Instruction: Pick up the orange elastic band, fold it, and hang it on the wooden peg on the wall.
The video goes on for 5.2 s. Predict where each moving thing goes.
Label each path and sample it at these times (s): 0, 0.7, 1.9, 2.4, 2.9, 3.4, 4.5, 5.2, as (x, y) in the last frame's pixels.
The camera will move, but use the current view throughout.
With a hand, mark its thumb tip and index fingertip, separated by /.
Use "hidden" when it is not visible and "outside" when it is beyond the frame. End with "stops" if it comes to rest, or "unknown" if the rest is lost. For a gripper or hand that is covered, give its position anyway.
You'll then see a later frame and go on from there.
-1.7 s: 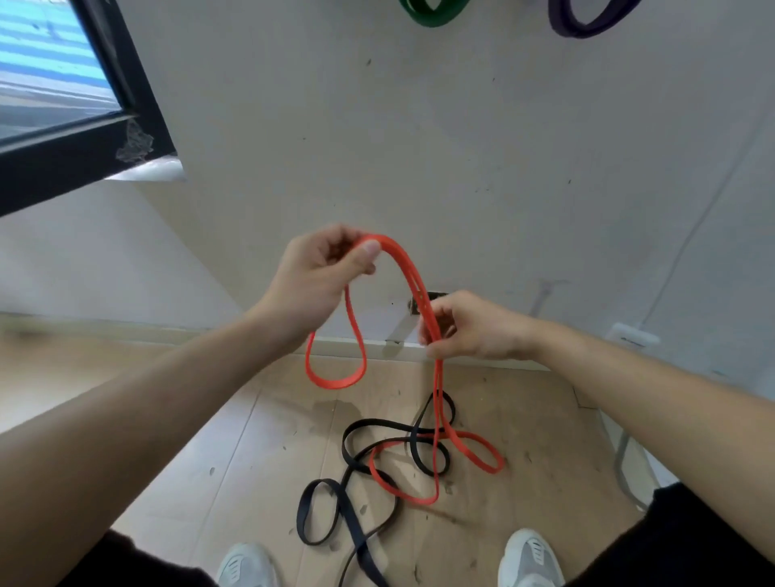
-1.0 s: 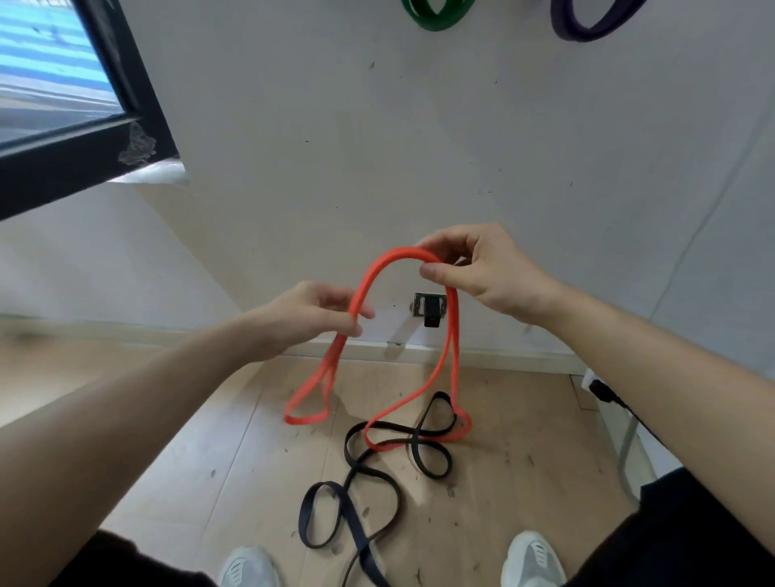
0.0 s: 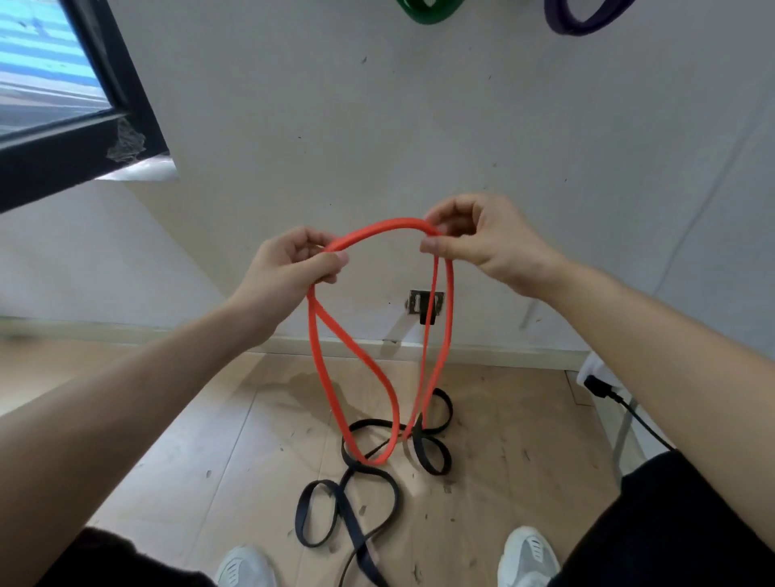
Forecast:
orange elastic band: (394, 225) (375, 220) (351, 405) (338, 423) (345, 428) (352, 337) (394, 196) (405, 280)
black elastic band: (346, 482) (346, 482) (350, 506) (352, 508) (353, 484) (369, 473) stops
left hand: (346, 257)/(343, 251) (361, 223)/(365, 233) (337, 398)/(336, 399) (321, 415)/(321, 412) (325, 418)/(325, 418) (349, 345)/(347, 341) (383, 216)/(384, 203) (436, 289)/(424, 252)
right hand: (424, 249)/(425, 229) (395, 297)/(392, 292) (413, 437)/(398, 421) (394, 443)/(397, 441) (437, 351)/(440, 348) (368, 328)/(349, 347) (408, 218)/(406, 203) (430, 199)/(417, 178)

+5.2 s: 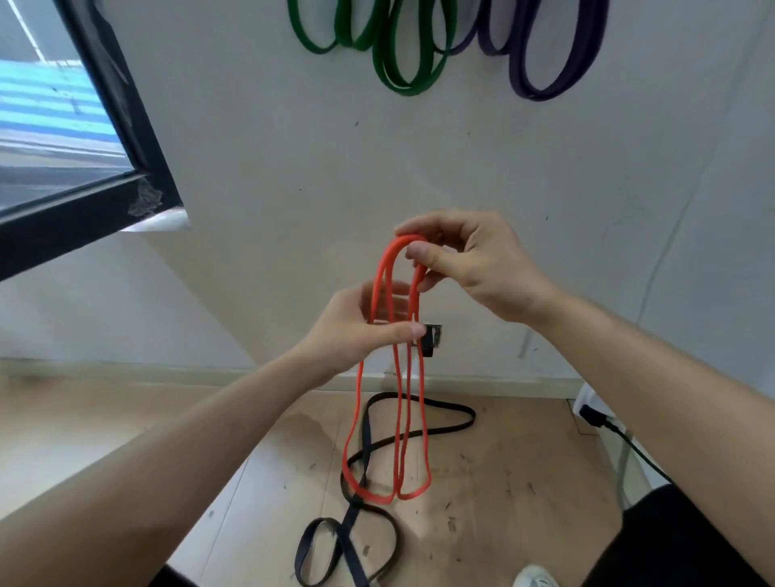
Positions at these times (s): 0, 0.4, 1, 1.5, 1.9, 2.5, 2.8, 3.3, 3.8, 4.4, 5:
orange elastic band: (394, 321) (410, 321) (380, 318) (390, 319) (400, 299) (405, 302) (398, 290) (410, 208) outside outside outside
left hand: (422, 329)/(412, 293) (423, 352)/(421, 342) (377, 339)/(378, 334) (394, 334)/(395, 325) (394, 342)/(393, 335) (405, 318)/(404, 314) (398, 302)/(395, 304) (395, 224)/(395, 200) outside outside outside
right hand: (412, 250)/(399, 232) (471, 205)/(463, 194) (504, 289)/(501, 277) (394, 338)/(393, 330) (426, 288)/(422, 288) (418, 341)/(407, 319) (398, 313)/(397, 307) (420, 198)/(418, 180) outside outside outside

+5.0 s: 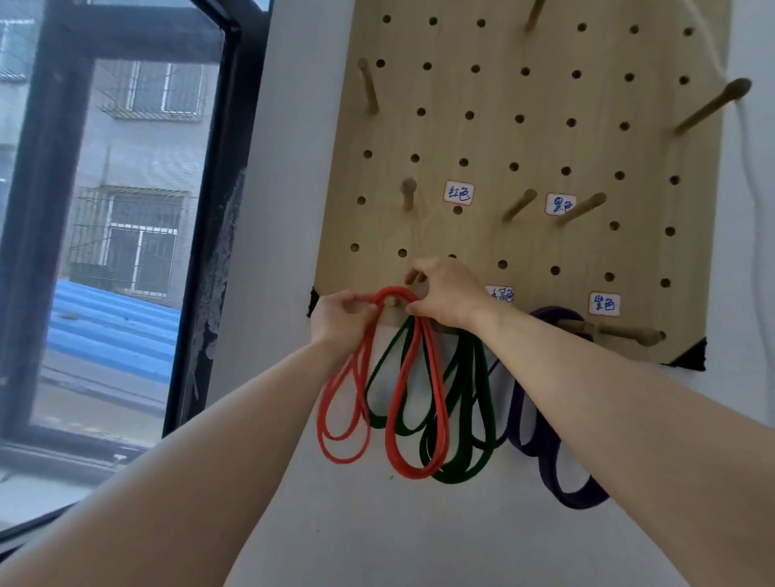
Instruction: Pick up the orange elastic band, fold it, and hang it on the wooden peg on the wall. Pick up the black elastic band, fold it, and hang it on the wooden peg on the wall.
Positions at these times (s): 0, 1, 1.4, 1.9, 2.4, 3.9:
orange elastic band: (394, 294) (373, 413) stops
left hand: (374, 301)/(377, 296) outside outside outside outside outside
right hand: (403, 311)/(406, 284) outside outside outside outside outside

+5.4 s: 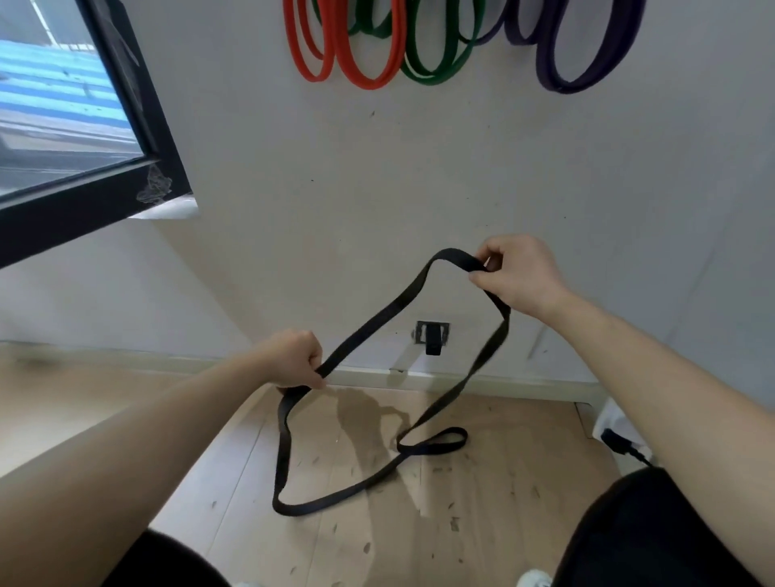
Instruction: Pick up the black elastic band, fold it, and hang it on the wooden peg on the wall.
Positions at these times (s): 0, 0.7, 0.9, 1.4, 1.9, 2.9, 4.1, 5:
black elastic band: (387, 315) (386, 339) (382, 372) (370, 387) (381, 385) (345, 371) (369, 341) (345, 324)
left hand: (318, 380)/(307, 374) (306, 389)/(311, 384) (354, 352)/(351, 321) (407, 334)/(406, 336) (392, 308)/(400, 309) (397, 294)/(406, 288) (394, 318)/(397, 306) (363, 270)/(378, 252)
right hand: (477, 277)/(475, 271) (458, 261)/(458, 261) (433, 273)/(427, 268) (434, 257)/(422, 253) (458, 264)/(448, 251) (422, 310)/(404, 255) (493, 265)/(488, 268) (472, 294)/(462, 295)

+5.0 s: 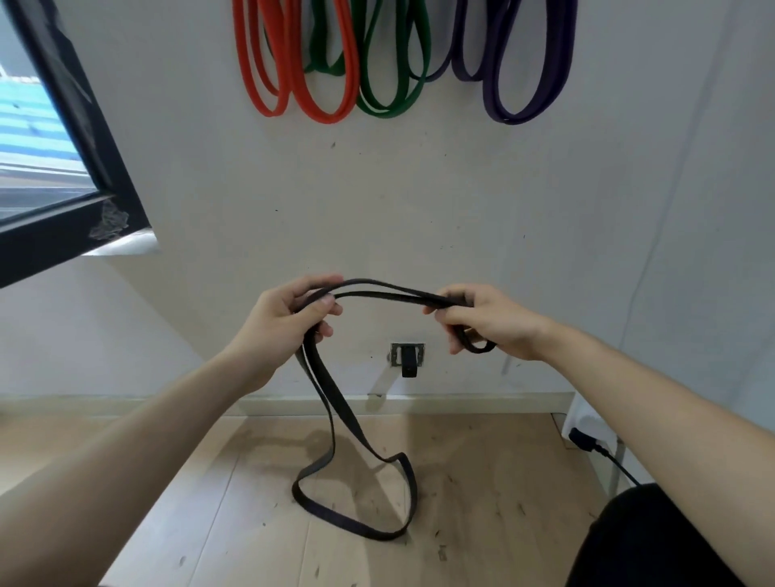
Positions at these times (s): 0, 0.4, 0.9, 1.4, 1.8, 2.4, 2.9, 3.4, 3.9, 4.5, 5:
black elastic band: (312, 357) (303, 353) (353, 406) (349, 360) (346, 332) (365, 381) (376, 319) (401, 289) (391, 296) (395, 302) (414, 294)
left hand: (329, 300)/(343, 280) (336, 315)/(343, 300) (373, 331)/(382, 312) (368, 366)/(372, 345) (359, 344)/(366, 330) (384, 327)/(391, 304) (361, 352)/(372, 340) (358, 333)/(361, 328) (376, 308)/(382, 302) (377, 354)/(379, 338) (361, 346)/(363, 334)
right hand: (440, 317)/(429, 318) (441, 330)/(441, 325) (380, 359)/(372, 295) (407, 303)/(399, 297) (471, 297)/(463, 291) (387, 345)/(385, 329) (415, 296)/(408, 288) (468, 264)/(464, 258) (407, 340)/(400, 318) (414, 299)/(408, 292) (458, 288)/(454, 278)

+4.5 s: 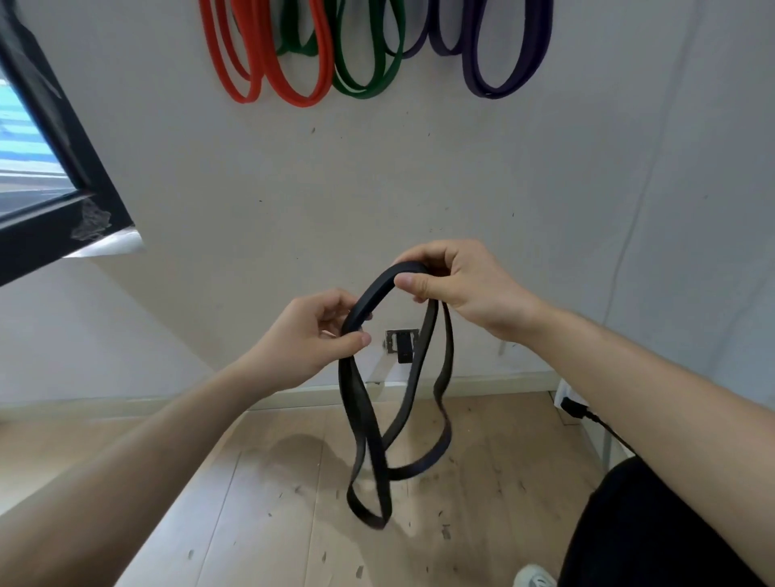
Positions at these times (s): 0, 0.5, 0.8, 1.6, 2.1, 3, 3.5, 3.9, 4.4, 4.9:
black elastic band: (381, 286) (402, 277) (395, 296) (410, 262) (407, 294) (442, 283) (407, 366) (442, 348) (459, 344) (458, 340)
left hand: (367, 338)/(368, 322) (351, 332)/(352, 320) (348, 301)/(354, 291) (357, 340)/(361, 328) (358, 305)/(364, 288) (350, 324)/(356, 296) (373, 316)/(360, 286) (345, 387)/(352, 374) (331, 335)/(331, 322) (330, 378)/(326, 357)
right hand: (400, 281)/(394, 274) (446, 268)/(440, 258) (422, 350)/(415, 337) (418, 266)/(415, 251) (413, 329)/(404, 303) (435, 295)/(426, 273) (379, 314)/(372, 300) (414, 281)/(409, 271) (437, 293)/(434, 281) (432, 299)/(428, 287)

